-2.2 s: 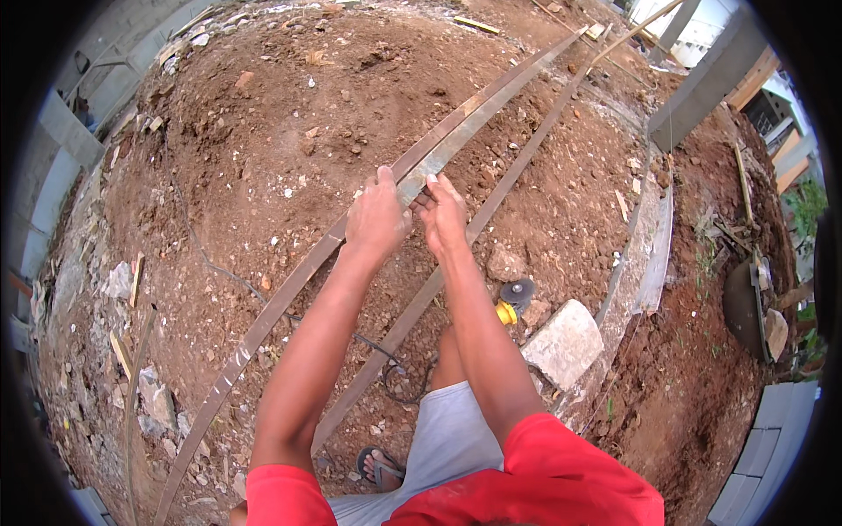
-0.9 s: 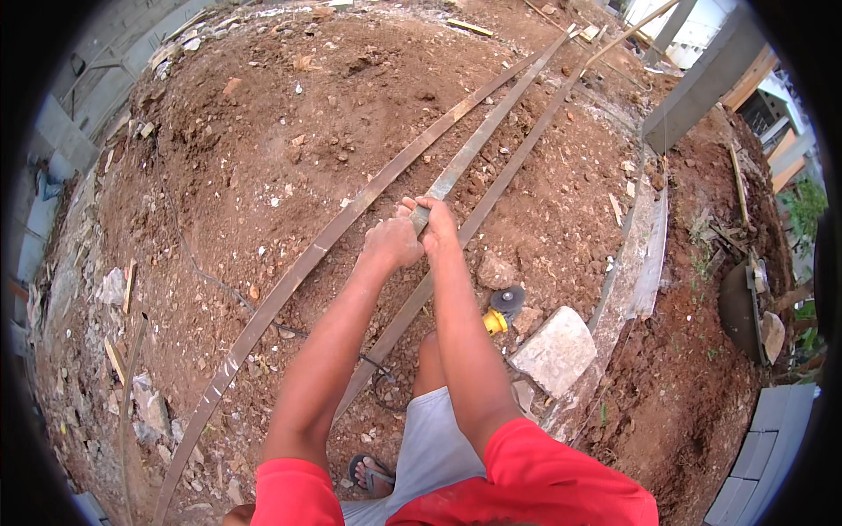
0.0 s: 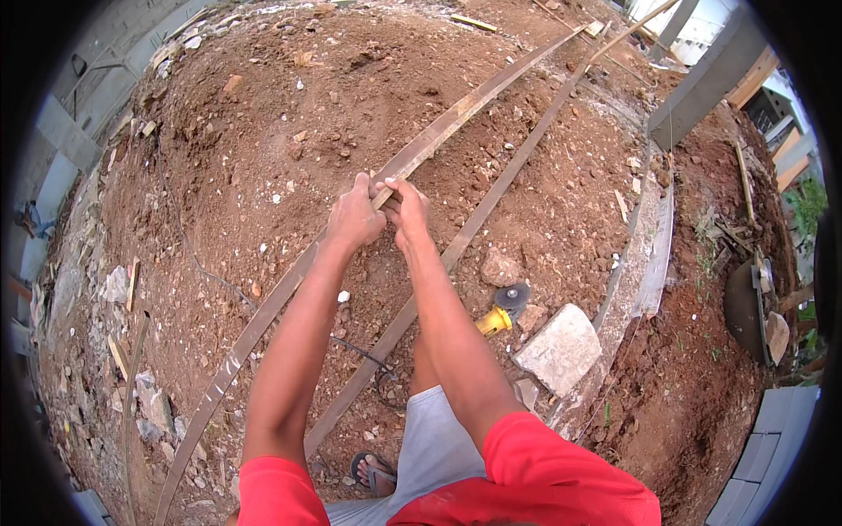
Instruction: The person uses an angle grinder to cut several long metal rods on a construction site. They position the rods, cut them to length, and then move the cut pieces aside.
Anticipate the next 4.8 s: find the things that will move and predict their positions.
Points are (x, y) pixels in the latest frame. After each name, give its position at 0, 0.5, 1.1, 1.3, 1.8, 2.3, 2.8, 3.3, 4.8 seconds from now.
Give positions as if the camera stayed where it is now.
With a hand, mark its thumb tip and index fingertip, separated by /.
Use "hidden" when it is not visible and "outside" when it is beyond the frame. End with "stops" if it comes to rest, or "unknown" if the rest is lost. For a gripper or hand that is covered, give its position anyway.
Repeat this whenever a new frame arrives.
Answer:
short rusty metal tube: (460, 117) (455, 113) (436, 70) (439, 77) (442, 108) (443, 117) (434, 115) (438, 118) (427, 119)
left hand: (378, 206)/(369, 188) (380, 199)/(360, 188) (352, 120)/(334, 155) (356, 134)/(340, 168) (364, 189)/(342, 174) (358, 207)/(341, 191) (349, 200)/(331, 191) (358, 203)/(338, 198) (359, 197)/(337, 202)
right hand: (391, 181)/(385, 180) (401, 168)/(385, 160) (406, 169)/(387, 168) (407, 169)/(389, 168) (404, 172)/(391, 173) (408, 174)/(396, 175) (407, 175)/(396, 176) (408, 174)/(396, 175) (402, 179)/(393, 181)

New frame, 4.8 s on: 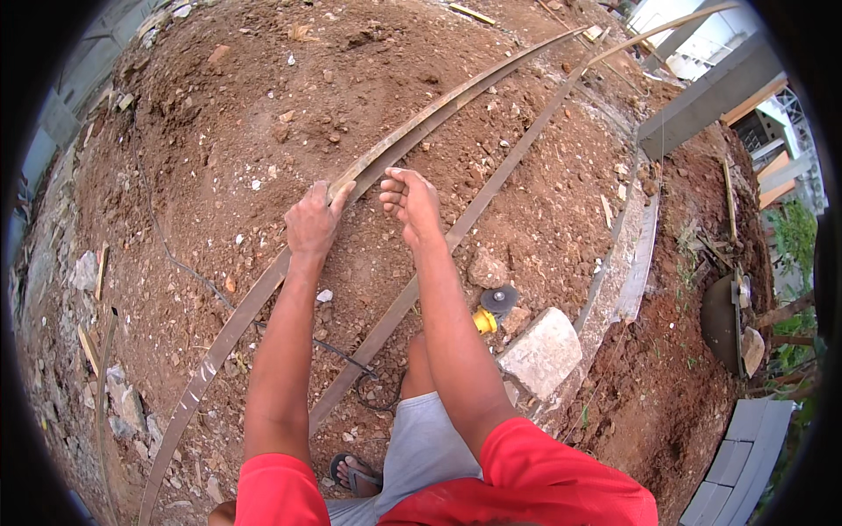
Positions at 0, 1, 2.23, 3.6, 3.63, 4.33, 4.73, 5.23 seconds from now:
short rusty metal tube: (432, 109) (434, 115) (413, 136) (436, 120) (436, 120) (438, 111) (443, 119) (431, 122)
left hand: (350, 188)/(324, 191) (355, 202)/(329, 188) (348, 230)/(318, 191) (343, 211)/(327, 198) (342, 209)/(326, 197) (333, 192)/(325, 193) (346, 210)/(327, 193) (344, 215)/(330, 195)
right hand: (399, 172)/(388, 172) (400, 171)/(388, 173) (402, 170)/(393, 170) (351, 179)/(374, 183) (350, 178)/(375, 182) (346, 171)/(372, 172) (354, 180)/(370, 184) (350, 182)/(375, 185)

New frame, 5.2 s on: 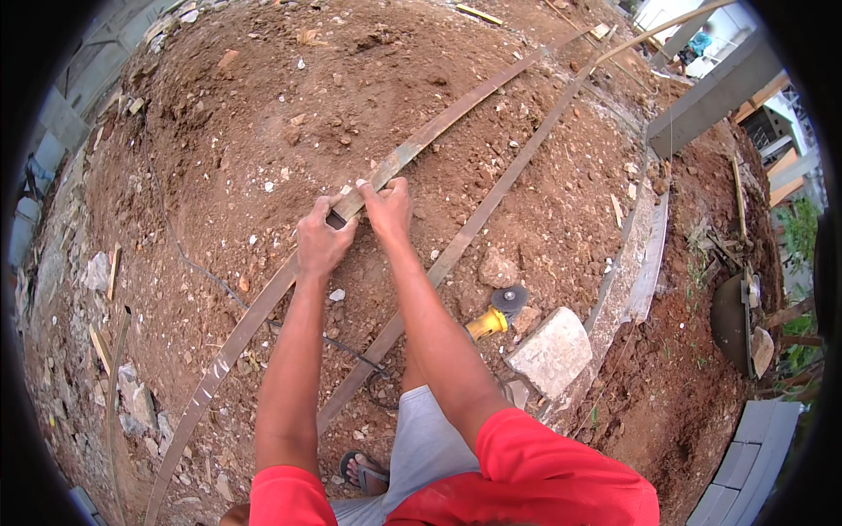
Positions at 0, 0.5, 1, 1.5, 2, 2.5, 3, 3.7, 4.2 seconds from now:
short rusty metal tube: (438, 124) (434, 125) (435, 126) (438, 125) (427, 123) (428, 131) (437, 122) (422, 131) (421, 137)
right hand: (360, 184)/(384, 186) (357, 187)/(381, 192) (358, 189)/(384, 190) (361, 186)/(386, 187) (362, 188)/(388, 178) (402, 183)/(413, 176) (556, 305)/(554, 306) (507, 373)/(509, 373) (503, 367)/(506, 367)

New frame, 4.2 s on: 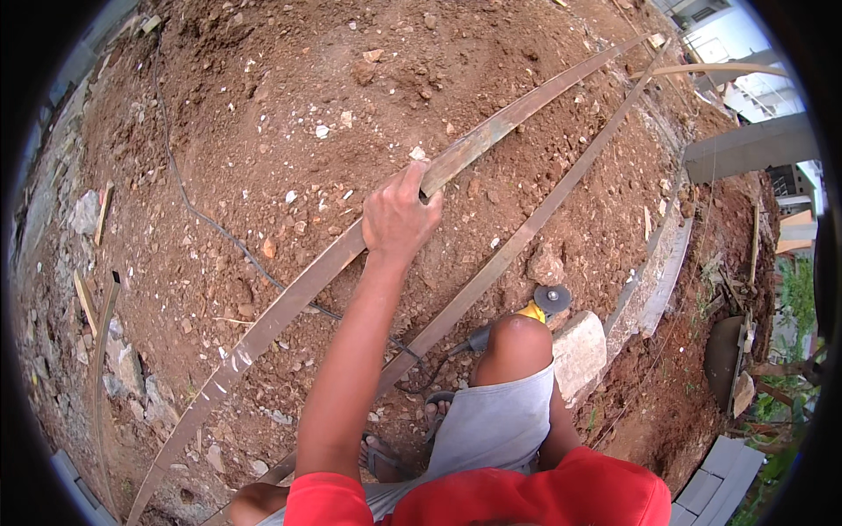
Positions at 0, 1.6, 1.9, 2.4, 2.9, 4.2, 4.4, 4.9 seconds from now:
short rusty metal tube: (516, 113) (565, 125) (565, 125) (578, 113) (565, 89) (522, 89) stops
long rusty metal tube with white paint marks: (311, 283) (311, 283) (311, 283) (311, 283) (311, 283) (279, 310) stops
yellow and black angle grinder: (526, 316) (512, 244) (521, 232) (543, 235) (539, 239) (547, 233) (543, 216) (494, 231)
left hand: (432, 192)/(421, 168) (476, 352)/(471, 313) (470, 336)/(463, 301) (454, 177)/(434, 147) (434, 139)/(416, 139) (310, 309)/(267, 294) (313, 296)/(271, 290) (314, 293)/(274, 289)
right hand: (526, 361)/(528, 361) (527, 248)/(520, 239) (522, 234)/(519, 229) (551, 228)/(545, 226) (549, 234)/(543, 228) (538, 250)/(539, 223) (533, 240)/(525, 215) (475, 256)/(476, 232)

